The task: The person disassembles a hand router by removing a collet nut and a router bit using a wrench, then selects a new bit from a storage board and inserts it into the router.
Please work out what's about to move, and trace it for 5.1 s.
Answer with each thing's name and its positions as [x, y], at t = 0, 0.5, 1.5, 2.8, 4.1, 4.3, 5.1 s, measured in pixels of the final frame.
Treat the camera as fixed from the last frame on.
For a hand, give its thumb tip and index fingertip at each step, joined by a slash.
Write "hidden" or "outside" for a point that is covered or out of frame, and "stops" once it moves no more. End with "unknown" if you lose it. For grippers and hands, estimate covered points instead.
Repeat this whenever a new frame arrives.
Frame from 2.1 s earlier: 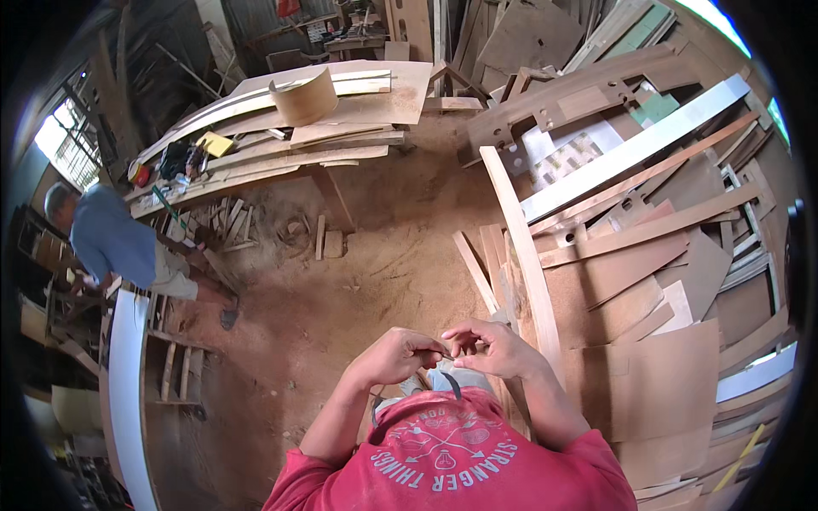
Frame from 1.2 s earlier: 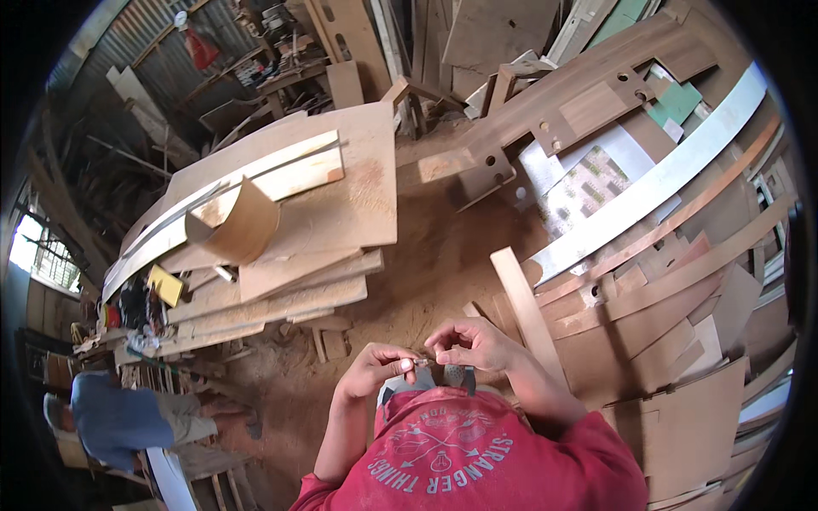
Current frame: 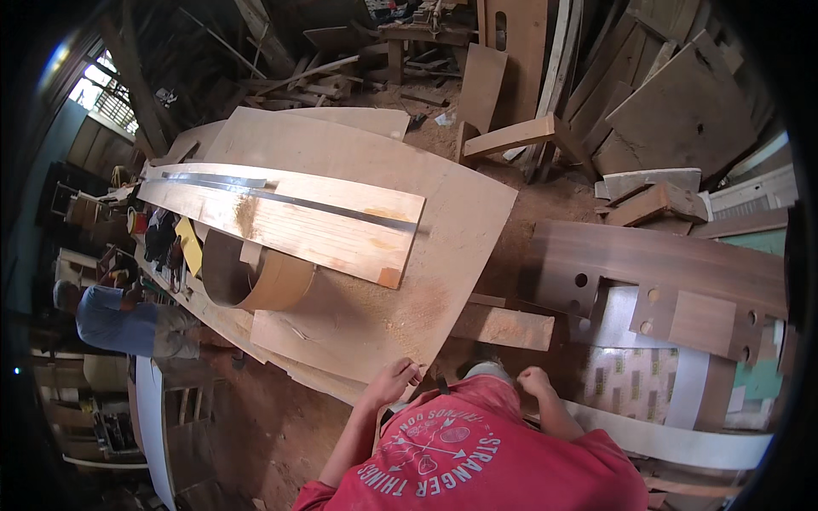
small straight router bit: [419, 368] [480, 358] [636, 316] [546, 105] [476, 25] [448, 18] [389, 3]
left hand: [415, 365]/[418, 375] [478, 358]/[476, 362] [633, 314]/[631, 321] [541, 112]/[552, 117] [473, 24]/[478, 32] [446, 20]/[451, 26] [387, 4]/[392, 8]
right hand: [520, 381]/[522, 379] [514, 348]/[514, 345] [640, 317]/[640, 311] [552, 101]/[548, 91] [478, 23]/[476, 20] [450, 16]/[451, 13] [391, 0]/outside

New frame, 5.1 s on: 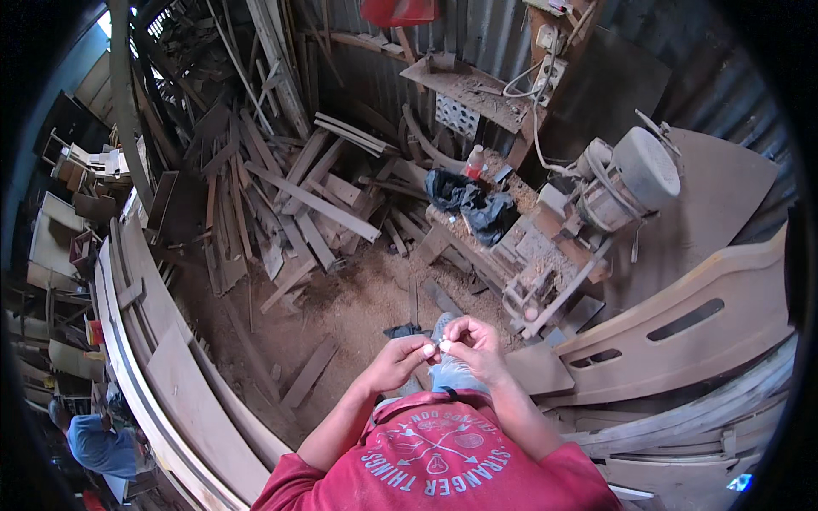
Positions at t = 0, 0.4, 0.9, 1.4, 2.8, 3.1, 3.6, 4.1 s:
small straight router bit: [437, 345] [423, 240] [389, 162] [386, 169] [455, 123] [458, 120] [457, 118] hidden
left hand: [433, 347]/[438, 357] [418, 255]/[426, 267] [390, 182]/[395, 196] [383, 186]/[389, 194] [360, 260]/[359, 259] stops
right hand: [445, 344]/[452, 337] [430, 244]/[434, 235] [396, 175]/[405, 171] [391, 178]/[395, 177] [457, 132]/[458, 134] [462, 129]/[463, 129] [461, 127]/[460, 128] [463, 122]/[462, 123]

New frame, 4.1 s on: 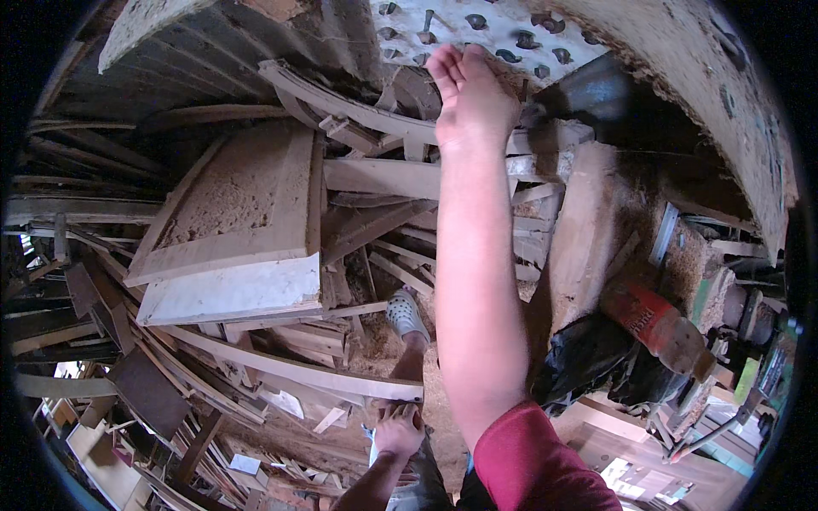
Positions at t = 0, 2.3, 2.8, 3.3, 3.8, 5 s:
right hand: [476, 48]/[466, 49] [530, 44]/[527, 46] [428, 61]/[439, 52] outside outside outside

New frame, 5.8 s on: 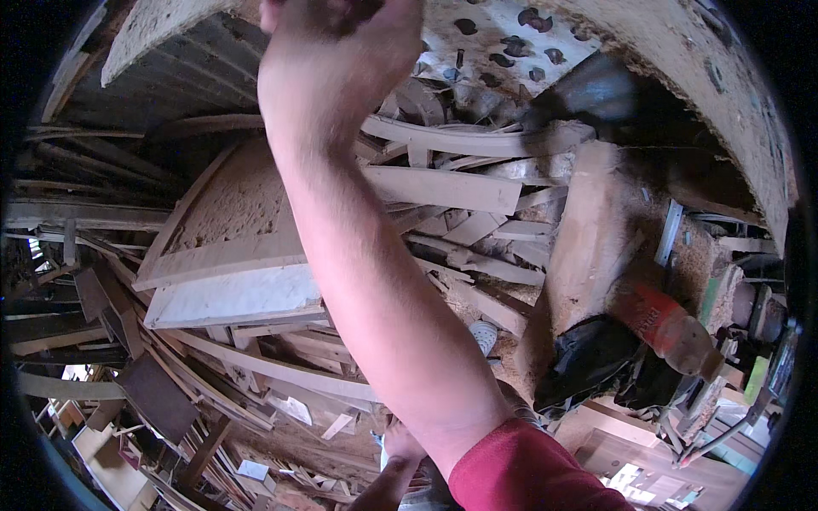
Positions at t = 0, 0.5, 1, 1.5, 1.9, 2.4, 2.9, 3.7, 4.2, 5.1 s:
router bit with round disc cutter: hidden [376, 255] [512, 472] hidden hidden hidden hidden hidden hidden hidden
left hand: [436, 427]/[422, 413] [430, 419]/[424, 414] [437, 422]/[433, 418] outside unknown
right hand: outside [359, 272]/[373, 239] [509, 500]/[517, 429] unknown

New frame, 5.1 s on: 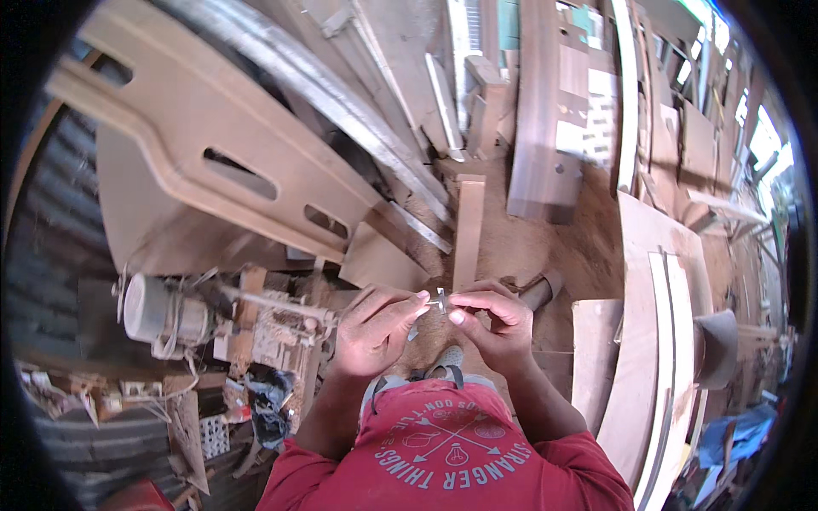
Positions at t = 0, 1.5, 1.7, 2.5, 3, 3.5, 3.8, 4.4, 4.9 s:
router bit with round disc cutter: [440, 300] [528, 158] [542, 142] [607, 128] [612, 111] [627, 123] [644, 130] [671, 168] [685, 199]
left hand: [413, 312]/[424, 300] [516, 159]/[522, 154] [531, 144]/[536, 140] [602, 126]/[604, 124] [611, 113]/[611, 114] [623, 126]/[625, 127] [639, 132]/[640, 133] [657, 147]/[658, 148] [652, 142]/[652, 142]
right hand: [452, 319]/[451, 299] [533, 164]/[529, 162] [546, 147]/[543, 146] [607, 127]/[608, 127] [611, 115]/[618, 107] [629, 123]/[634, 120] [648, 130]/[650, 128] [669, 165]/[671, 167] [683, 196]/[686, 202]

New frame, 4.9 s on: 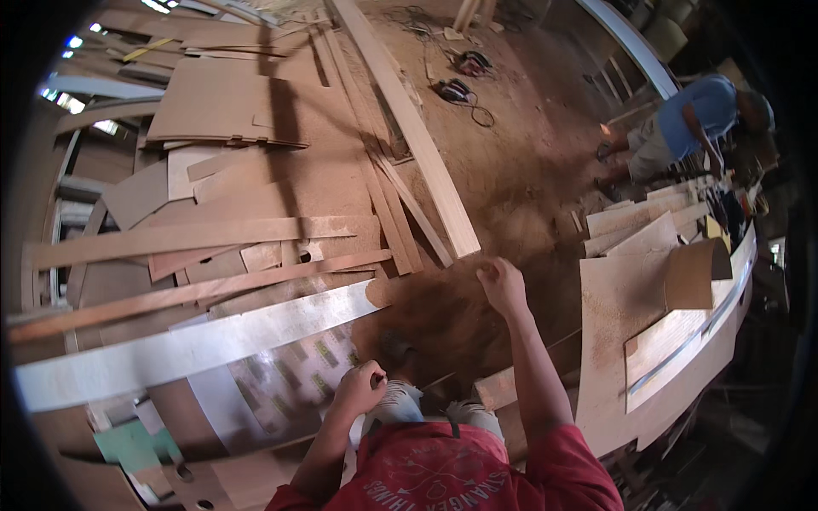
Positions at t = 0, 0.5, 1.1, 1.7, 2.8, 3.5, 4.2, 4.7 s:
router bit with round disc cutter: [484, 268] [471, 244] [466, 246] [463, 209] [444, 203] [446, 200] [452, 226] [456, 244]
left hand: [385, 379]/[380, 374] [360, 355]/[355, 349] [416, 262]/[411, 258] [463, 218]/[457, 222] [413, 291]/[399, 293] [396, 309]/[384, 310] [400, 290]/[388, 292] [444, 258]/[440, 261]
right hand: [480, 276]/[487, 265] [467, 250]/[477, 239] [459, 259]/[467, 245] [472, 221]/[466, 209] [442, 206]/[448, 198] [437, 215]/[449, 206] [463, 240]/[469, 233] [457, 261]/[465, 259]

